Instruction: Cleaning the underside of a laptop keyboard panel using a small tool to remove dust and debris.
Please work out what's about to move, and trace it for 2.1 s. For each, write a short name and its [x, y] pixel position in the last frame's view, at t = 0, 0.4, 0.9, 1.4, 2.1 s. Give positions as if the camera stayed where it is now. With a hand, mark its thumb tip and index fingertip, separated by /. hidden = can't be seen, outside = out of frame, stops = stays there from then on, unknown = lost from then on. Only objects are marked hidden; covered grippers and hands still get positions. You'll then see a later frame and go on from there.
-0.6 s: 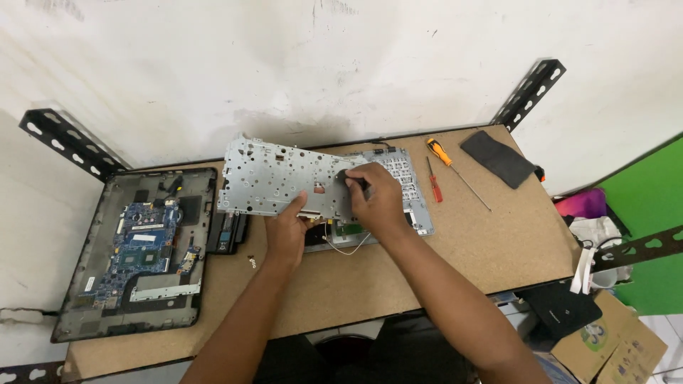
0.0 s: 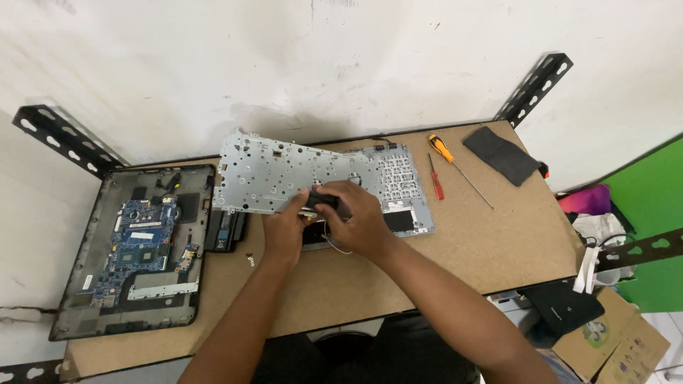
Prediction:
small black cleaning tool: [324, 201] [324, 202] [319, 203] [321, 201] [337, 190]
right hand: [312, 204]/[314, 190] [312, 203]/[314, 197] [307, 208]/[314, 200] [313, 204]/[316, 198] [328, 190]/[333, 182]

